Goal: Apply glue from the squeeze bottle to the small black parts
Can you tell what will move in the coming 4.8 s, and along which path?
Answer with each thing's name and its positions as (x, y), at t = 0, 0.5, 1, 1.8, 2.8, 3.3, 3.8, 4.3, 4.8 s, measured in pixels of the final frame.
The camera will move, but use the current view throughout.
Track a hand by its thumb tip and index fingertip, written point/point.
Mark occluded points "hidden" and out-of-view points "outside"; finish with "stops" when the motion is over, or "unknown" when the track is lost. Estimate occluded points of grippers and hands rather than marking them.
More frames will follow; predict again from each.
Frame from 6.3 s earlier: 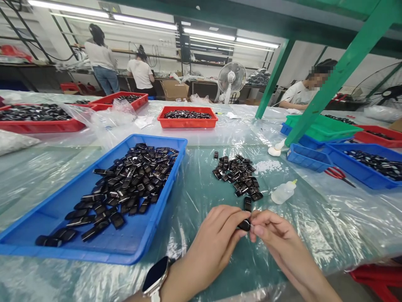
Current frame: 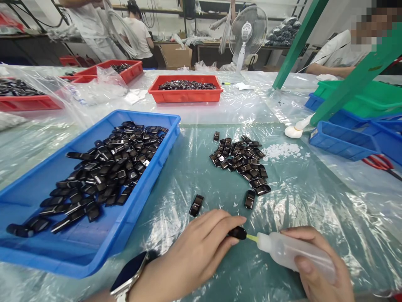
translucent glue squeeze bottle with yellow nozzle: hidden hidden (294, 250) (296, 252) (297, 253) (297, 252) (326, 263) (303, 186) (304, 191)
small glossy black plastic part: (236, 232) (234, 223) (233, 225) (237, 231) (238, 230) (237, 230) (220, 205) (220, 209) (213, 202)
left hand: (237, 241)/(246, 223) (230, 229)/(245, 210) (232, 231)/(244, 211) (229, 235)/(246, 219) (229, 235)/(246, 220) (229, 235)/(246, 220) (216, 211)/(229, 198) (218, 214)/(232, 207) (213, 207)/(221, 198)

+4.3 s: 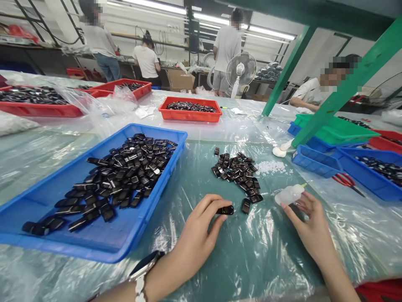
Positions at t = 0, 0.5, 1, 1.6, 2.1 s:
small glossy black plastic part: (225, 210) (219, 203) (224, 208) (231, 213) hidden
left hand: (223, 214)/(234, 207) (219, 208)/(226, 200) (220, 212)/(230, 205) (221, 218)/(234, 209) (186, 202)/(204, 181)
right hand: (282, 202)/(299, 191) (236, 210)/(231, 216) (237, 205)/(233, 215) (241, 209)/(236, 211) (281, 214)/(290, 208)

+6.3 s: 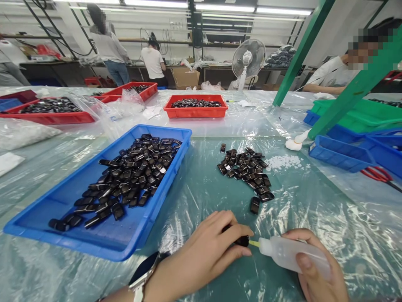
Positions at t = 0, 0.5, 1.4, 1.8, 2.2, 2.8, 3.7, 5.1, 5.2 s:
translucent glue squeeze bottle with yellow nozzle: (294, 255) (294, 255) (299, 254) (299, 255) (299, 254) (298, 253) (357, 221) (299, 200) (299, 200)
small glossy black plastic part: (241, 239) (241, 241) (241, 232) (243, 236) (243, 235) (243, 235) (223, 210) hidden hidden
left hand: (249, 249)/(253, 237) (252, 252)/(254, 241) (245, 241)/(256, 225) (247, 244)/(258, 232) (246, 245)/(257, 231) (246, 243)/(257, 232) (222, 213)/(237, 206) unknown
right hand: (296, 240)/(286, 245) (297, 244)/(285, 244) (302, 244)/(292, 240) (304, 245)/(293, 242) (303, 244)/(292, 241) (302, 244)/(292, 240) (380, 213)/(347, 213) (233, 226)/(230, 228) (234, 227)/(232, 229)

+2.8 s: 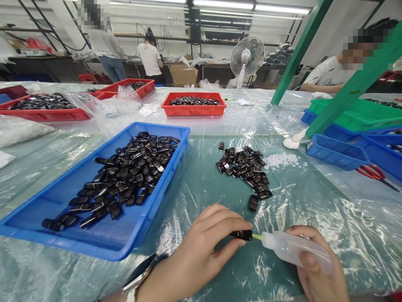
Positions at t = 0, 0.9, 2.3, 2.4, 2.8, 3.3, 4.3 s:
translucent glue squeeze bottle with yellow nozzle: (296, 250) (352, 217) (297, 197) stops
small glossy black plastic part: (241, 233) (222, 208) hidden hidden (237, 227) (246, 234) hidden
left hand: (245, 240)/(256, 229) (221, 212)/(236, 204) unknown
right hand: (299, 241)/(290, 237) (375, 210)/(343, 210) (231, 224)/(229, 226) (232, 225)/(230, 227) (256, 229)/(255, 235) (258, 236)/(258, 246) (320, 232)/(304, 212)

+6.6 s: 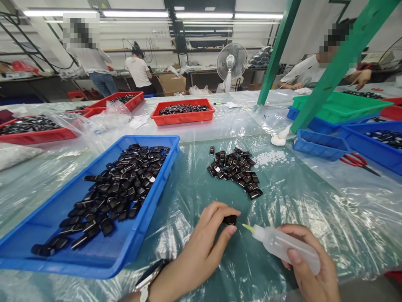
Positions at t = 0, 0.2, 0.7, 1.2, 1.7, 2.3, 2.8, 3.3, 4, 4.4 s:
small glossy black plastic part: (230, 220) (231, 224) (239, 235) (239, 237) (239, 237) (238, 236) (237, 235) (236, 227) stops
left hand: (232, 225)/(242, 217) (235, 230)/(244, 219) (243, 241)/(252, 231) (244, 245)/(252, 234) (244, 244)/(253, 234) (244, 244)/(253, 232) (246, 245)/(254, 230) (240, 231)/(248, 221) (239, 236)/(246, 221) (240, 237)/(246, 220)

